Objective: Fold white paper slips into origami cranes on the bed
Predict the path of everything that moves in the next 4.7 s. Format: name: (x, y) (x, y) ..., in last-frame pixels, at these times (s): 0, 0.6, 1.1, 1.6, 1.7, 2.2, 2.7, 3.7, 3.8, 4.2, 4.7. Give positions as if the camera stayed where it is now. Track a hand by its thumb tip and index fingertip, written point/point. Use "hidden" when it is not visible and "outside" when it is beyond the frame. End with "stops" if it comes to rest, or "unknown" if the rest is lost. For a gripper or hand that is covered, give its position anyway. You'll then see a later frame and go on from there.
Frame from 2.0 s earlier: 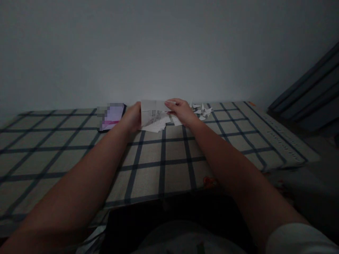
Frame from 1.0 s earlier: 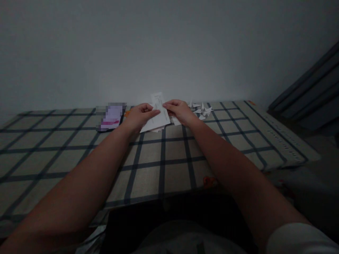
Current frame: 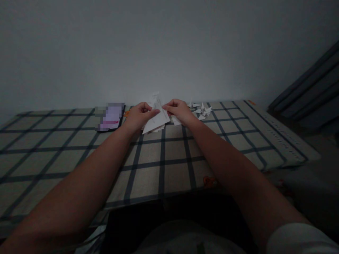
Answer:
white folded paper sheet: (157, 118) (157, 117) (158, 119) (157, 131) (156, 131) (158, 134) (158, 135) (156, 133) stops
right hand: (162, 106)/(167, 108) (161, 103)/(169, 108) (167, 97)/(166, 104) (159, 109)/(161, 109) (159, 110)/(160, 109) (160, 112)/(160, 112) stops

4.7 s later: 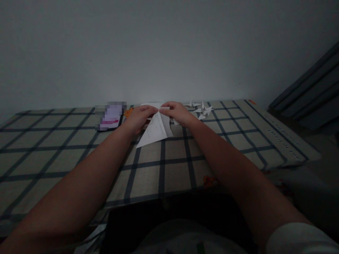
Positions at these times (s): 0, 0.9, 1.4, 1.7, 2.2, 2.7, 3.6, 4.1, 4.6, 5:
white folded paper sheet: (155, 131) (155, 128) (154, 128) (154, 128) (153, 127) (155, 126) (154, 124) stops
narrow white paper strip: hidden (168, 122) (167, 123) (167, 123) (167, 122) (168, 119) (166, 118) (167, 118) (166, 113) (166, 114)

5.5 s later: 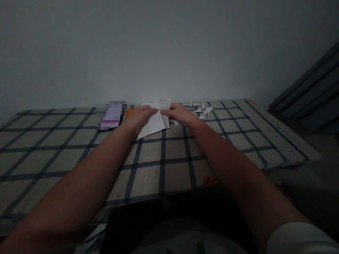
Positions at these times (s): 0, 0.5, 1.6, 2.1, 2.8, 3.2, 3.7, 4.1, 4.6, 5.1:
white folded paper sheet: (154, 122) (154, 121) (154, 120) (153, 119) (152, 118) (152, 118) (151, 116) (152, 117) (151, 116) (149, 115)
narrow white paper strip: (165, 112) hidden (165, 108) (164, 106) (162, 103) (162, 102) (159, 100) (159, 100) (159, 98) (162, 95)

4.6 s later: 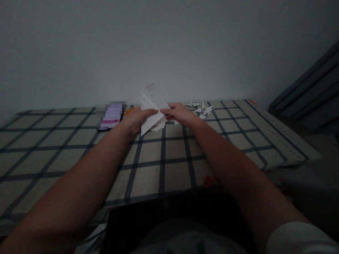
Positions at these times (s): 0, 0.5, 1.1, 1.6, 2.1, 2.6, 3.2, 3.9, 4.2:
white folded paper sheet: (151, 116) (149, 114) (149, 113) (150, 113) (151, 112) (156, 111) (157, 108) (153, 100) (154, 101)
narrow white paper strip: (158, 98) (162, 95) (168, 93) (174, 113) (176, 116) (175, 119) stops
left hand: (159, 113)/(159, 108) (159, 113)/(159, 108) (157, 110)/(156, 105) (158, 110)/(156, 108) (158, 110)/(157, 106) (156, 107)/(147, 97) (153, 101)/(155, 105) (144, 101)/(145, 99) (144, 100)/(150, 97)
right hand: (160, 111)/(163, 113) (160, 109)/(161, 110) (170, 98)/(172, 107) (178, 115)/(180, 119) (167, 105)/(173, 113) (158, 108)/(165, 113) (161, 100)/(169, 108) (167, 112)/(157, 104) (161, 113)/(159, 110)

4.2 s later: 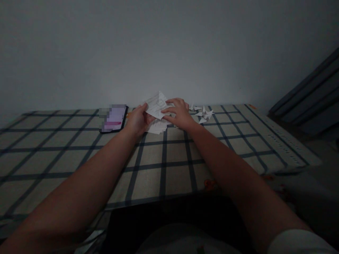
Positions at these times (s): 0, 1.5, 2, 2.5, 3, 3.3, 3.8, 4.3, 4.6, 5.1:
white folded paper sheet: (157, 105) (160, 110) (161, 111) (163, 114) stops
left hand: (147, 104)/(153, 101) (158, 109)/(155, 110) (161, 110)/(159, 110) (163, 112)/(160, 111) stops
right hand: (163, 117)/(161, 113) (163, 109)/(168, 116) (165, 105)/(167, 109) (163, 108)/(167, 110) (164, 107)/(165, 110) (164, 106)/(166, 110) (167, 101)/(171, 109) (164, 106)/(171, 113) stops

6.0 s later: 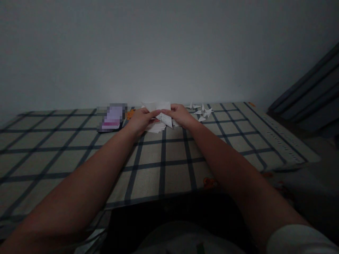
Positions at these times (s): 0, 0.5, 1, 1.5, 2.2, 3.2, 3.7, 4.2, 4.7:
white folded paper sheet: (163, 112) (162, 110) (162, 110) (164, 109) (166, 110) (160, 106) (157, 103) (158, 102) (158, 100)
left hand: (161, 111)/(160, 112) (154, 104)/(150, 108) (149, 101)/(146, 104) (134, 97)/(136, 99) (159, 108)/(157, 114) (161, 111)/(157, 116) (162, 112)/(157, 118) (164, 115)/(162, 120) (168, 120)/(161, 120)

